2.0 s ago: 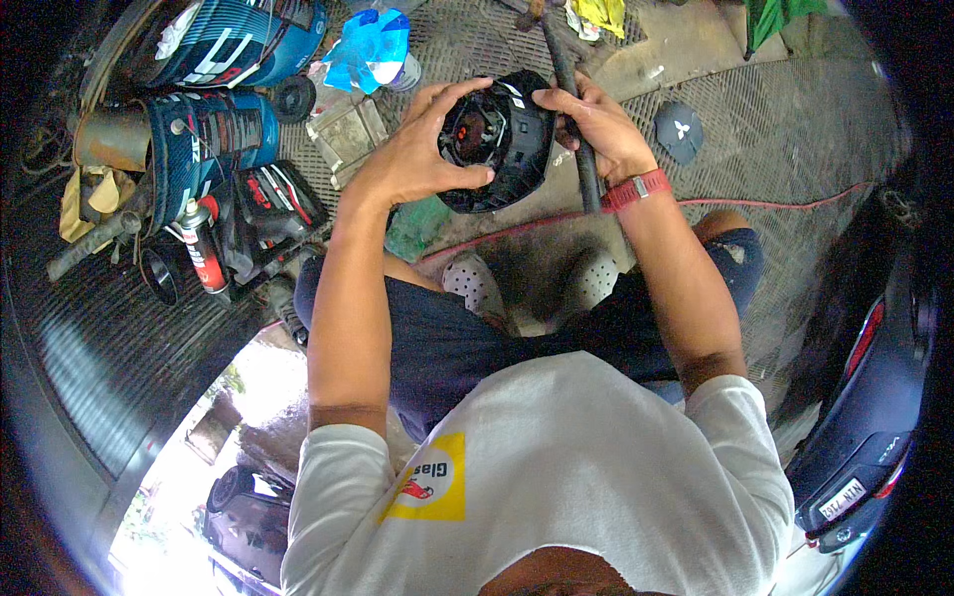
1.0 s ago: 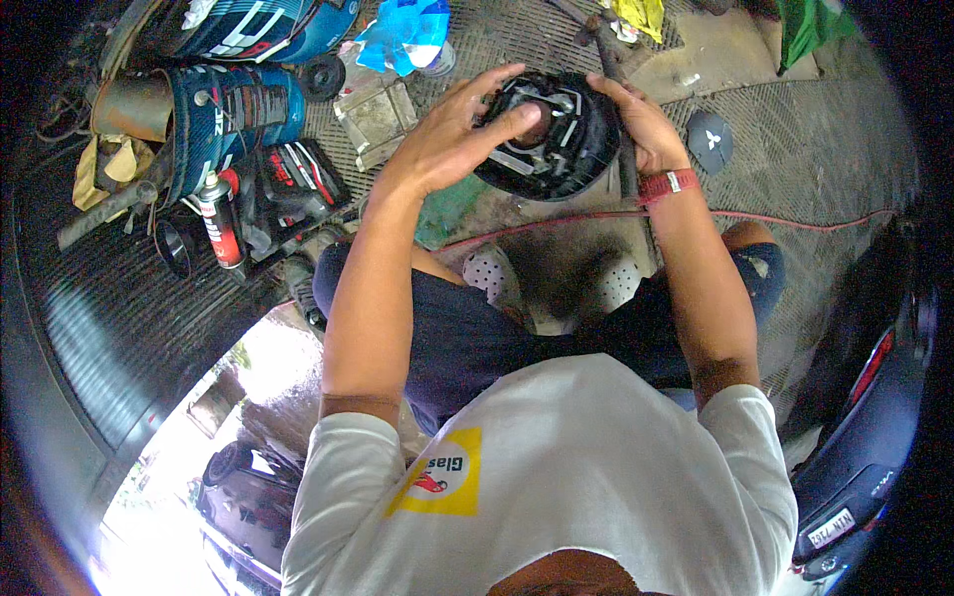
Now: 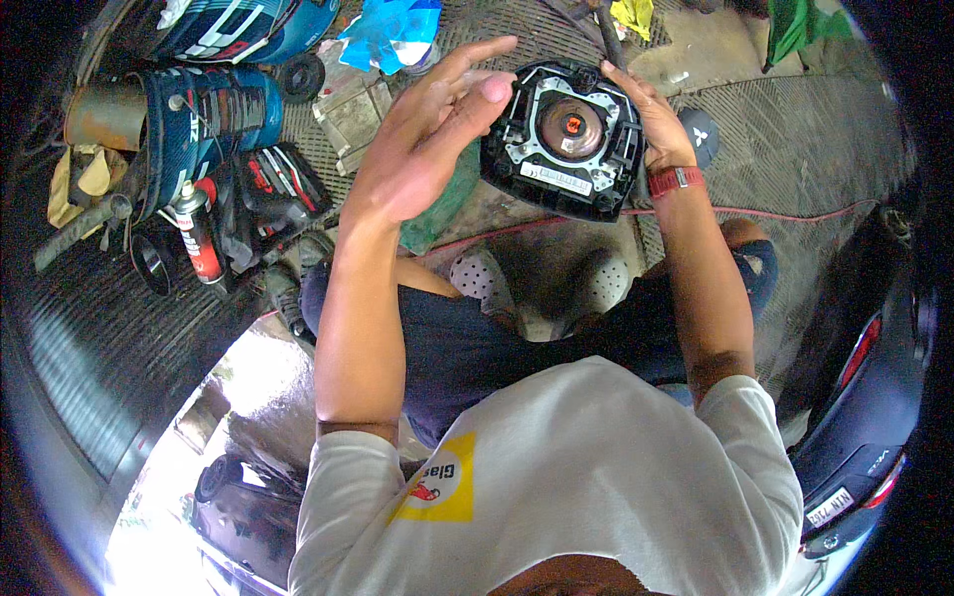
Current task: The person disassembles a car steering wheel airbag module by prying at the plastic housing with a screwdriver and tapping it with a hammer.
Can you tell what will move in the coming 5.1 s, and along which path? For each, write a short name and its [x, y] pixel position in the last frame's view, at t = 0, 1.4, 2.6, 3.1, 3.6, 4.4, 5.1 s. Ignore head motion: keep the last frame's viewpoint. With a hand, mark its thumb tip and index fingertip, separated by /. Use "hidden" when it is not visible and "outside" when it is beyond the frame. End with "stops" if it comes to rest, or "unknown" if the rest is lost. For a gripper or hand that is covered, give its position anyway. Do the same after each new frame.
black steering wheel airbag module: [563, 140] [566, 141] [549, 133] [538, 138] [543, 124] [537, 70] [517, 73]
metal hammer: [613, 45] [605, 50] [621, 73] [613, 77] [624, 72] [692, 70] [672, 154]
left hand: [504, 76]/[509, 49] [532, 122]/[516, 54] [562, 146]/[506, 70] [560, 172]/[500, 67] [548, 160]/[469, 50] [480, 66]/[430, 47] [430, 47]/[527, 60]
right hand: [604, 67]/[594, 72] [594, 67]/[594, 73] [591, 63]/[587, 66] [574, 62]/[580, 66] [585, 57]/[595, 57] [620, 79]/[652, 71] [583, 124]/[615, 126]

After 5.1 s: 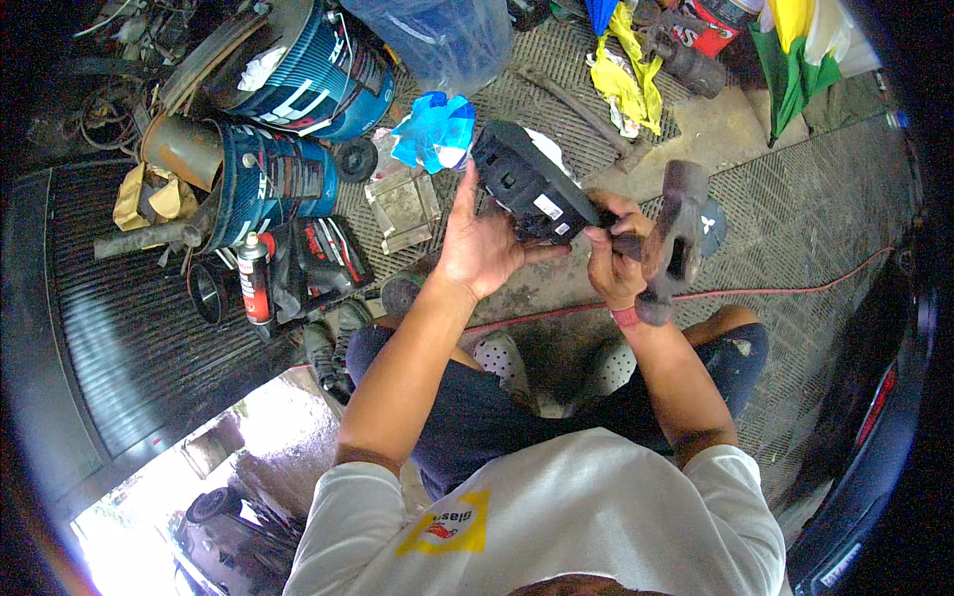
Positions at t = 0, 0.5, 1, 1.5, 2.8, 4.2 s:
black steering wheel airbag module: [531, 182] [515, 168] [506, 174] [524, 171] [465, 422] [455, 421]
metal hammer: [660, 246] [604, 277] [535, 306] [540, 218] [529, 388] [477, 362]
left hand: [461, 159]/[541, 168] [449, 164]/[509, 148] [430, 170]/[487, 146] [447, 158]/[521, 165] [467, 447]/[408, 377] [472, 460]/[426, 398]
right hand: [585, 224]/[610, 225] [558, 234]/[575, 216] [520, 266]/[545, 241] [568, 220]/[562, 178] [484, 401]/[489, 384] [510, 422]/[500, 381]

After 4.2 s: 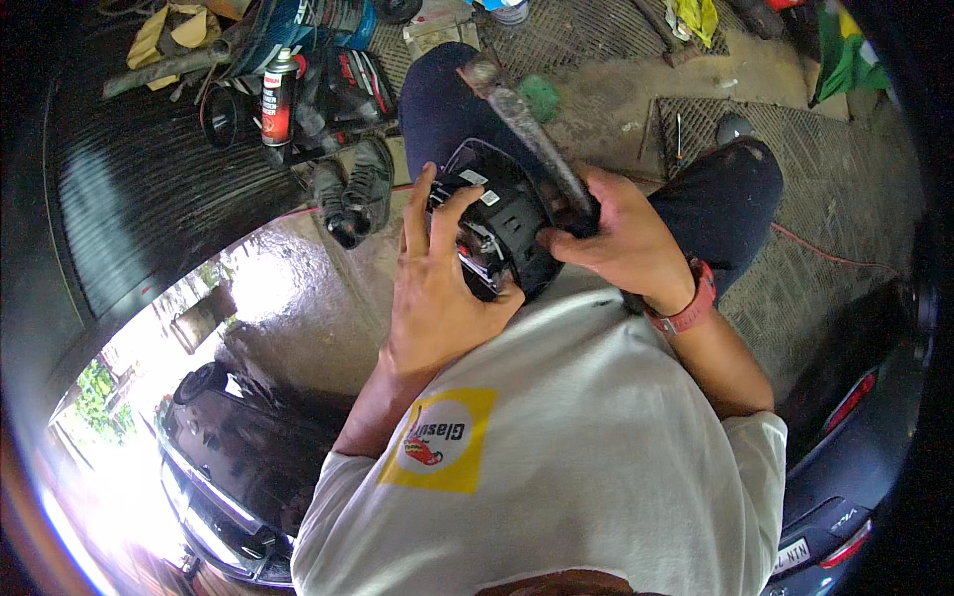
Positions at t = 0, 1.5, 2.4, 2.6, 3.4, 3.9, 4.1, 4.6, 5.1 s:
black steering wheel airbag module: [495, 223] [397, 222] [445, 155] [449, 148] [453, 184] [482, 242] [491, 254] [491, 253] [479, 252]
metal hammer: [540, 146] [614, 107] [615, 122] stops
left hand: [504, 274]/[475, 184] [341, 245]/[349, 184] [374, 133]/[370, 146] [385, 151]/[373, 163] [382, 210]/[375, 224] [430, 180]/[435, 155] [446, 201]/[460, 193] [439, 203]/[452, 191] [407, 199]/[431, 197]
right hand: [551, 235]/[545, 190] [603, 121]/[616, 111] [476, 260]/[512, 142] [503, 216]/[515, 122] [520, 211]/[501, 134] [544, 236]/[494, 170] [554, 243]/[496, 188] [548, 236]/[498, 172] [540, 182]/[504, 162]

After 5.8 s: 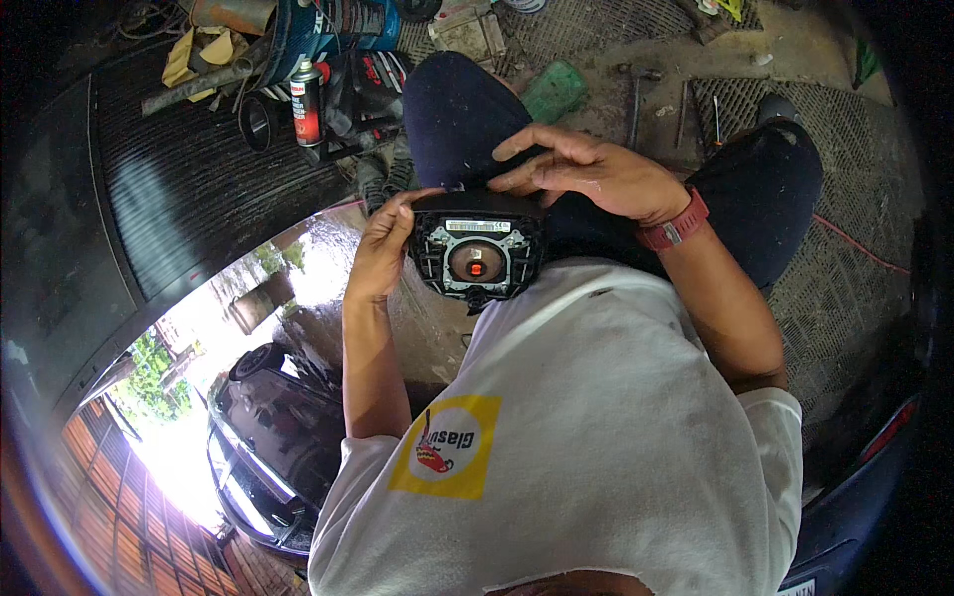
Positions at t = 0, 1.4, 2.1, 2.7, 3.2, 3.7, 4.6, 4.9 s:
black steering wheel airbag module: [475, 249] [481, 221] [495, 221] [488, 221] [491, 226] [504, 216] stops
left hand: [406, 200]/[438, 194] [414, 168]/[441, 172] [421, 177]/[445, 179] [417, 178]/[441, 183] [424, 184]/[445, 179] [423, 212]/[438, 173] [442, 242]/[435, 192] [423, 233]/[425, 223]
right hand: [530, 176]/[499, 161] [554, 153]/[535, 148] [558, 156]/[537, 148] [554, 153]/[538, 147] [554, 153]/[539, 151] [561, 131]/[551, 136] stops

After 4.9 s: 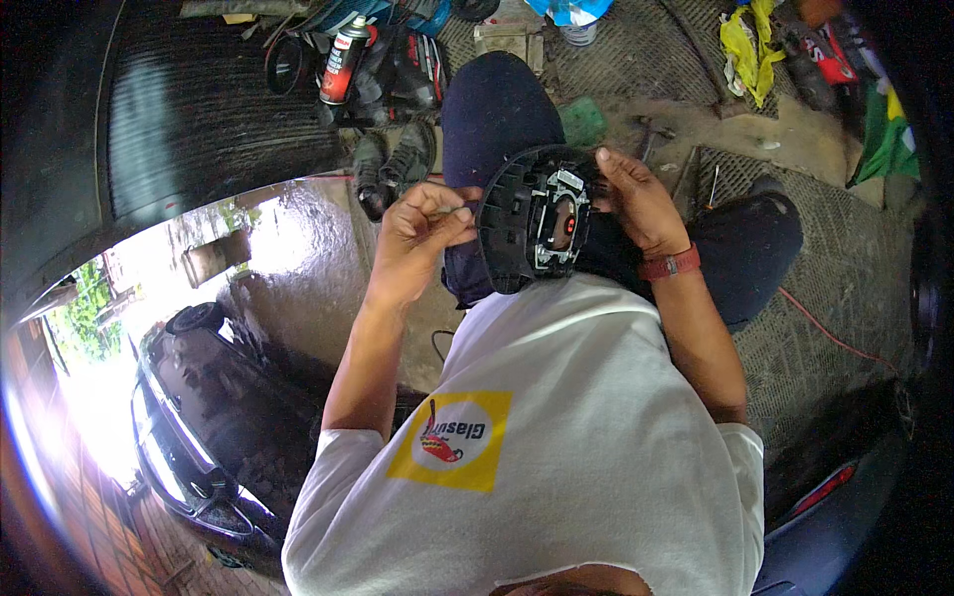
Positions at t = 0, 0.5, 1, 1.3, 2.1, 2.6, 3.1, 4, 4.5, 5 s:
black steering wheel airbag module: [537, 218] [533, 218] [533, 197] [543, 190] [552, 197] [549, 195] [507, 218] [535, 206] [541, 205] [551, 209]
small screwdriver with orange handle: [714, 186] [714, 186] [714, 186] [714, 186] [714, 186] [714, 186] [714, 186] [697, 143] [612, 250] [621, 250]
left hand: [457, 212]/[460, 203] [447, 217]/[444, 173] [483, 211]/[485, 185] [519, 200]/[504, 171] [546, 217]/[534, 181] [546, 211]/[527, 177] [446, 246]/[451, 209] [507, 255]/[497, 210] [543, 250]/[512, 212] [557, 248]/[517, 210]
right hand: [601, 153]/[582, 159] [596, 152]/[577, 158] [599, 160]/[590, 145] [599, 215]/[605, 186] [596, 227]/[595, 195] [593, 224]/[593, 195] [747, 117]/[745, 112] [692, 179]/[688, 152] [628, 270]/[618, 250] [640, 258]/[637, 252]

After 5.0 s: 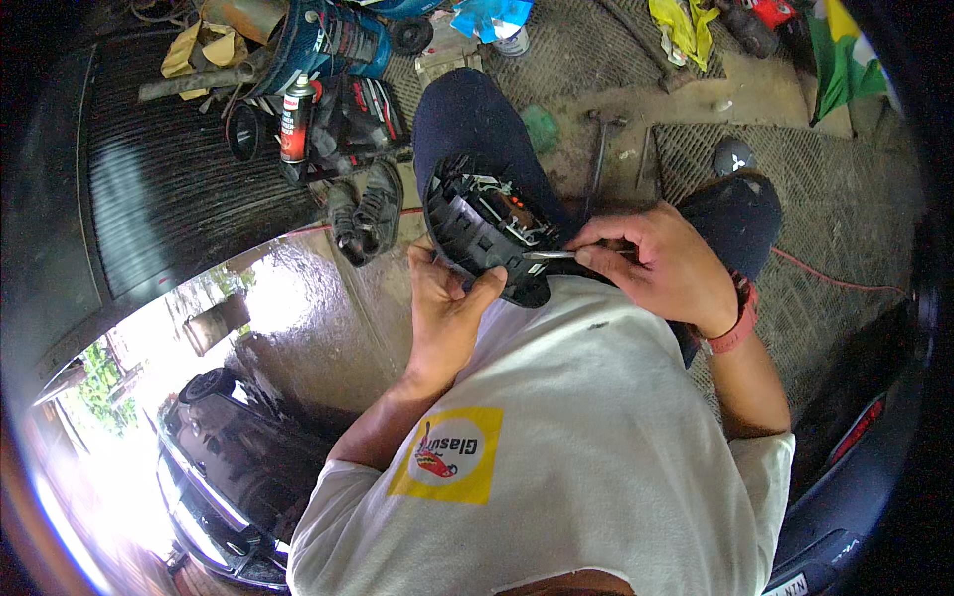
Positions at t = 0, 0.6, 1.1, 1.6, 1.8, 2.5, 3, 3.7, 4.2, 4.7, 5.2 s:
black steering wheel airbag module: [490, 229] [494, 230] [492, 227] [491, 205] [494, 204] [495, 216] [508, 206] [526, 248] [537, 220] [541, 215] [504, 278]
small screwdriver with orange handle: [559, 255] [557, 249] [551, 246] [560, 240] [562, 242] [559, 248] [568, 237] [562, 247] [566, 225] [567, 230] [540, 280]
left hand: [503, 266]/[460, 237] [511, 268]/[464, 231] [510, 266]/[471, 229] [519, 234]/[472, 212] [519, 238]/[474, 211] [516, 259]/[468, 218] [505, 233]/[477, 202] [496, 236]/[539, 216] [501, 241]/[535, 181] [514, 236]/[538, 181] [471, 288]/[503, 235]
right hand: [583, 258]/[580, 252] [580, 245]/[578, 238] [574, 251]/[565, 238] [587, 278]/[570, 231] [584, 268]/[571, 240] [582, 262]/[562, 227] [586, 260]/[577, 218] [585, 259]/[574, 242] [584, 252]/[587, 229] [579, 255]/[583, 232] [562, 295]/[549, 256]

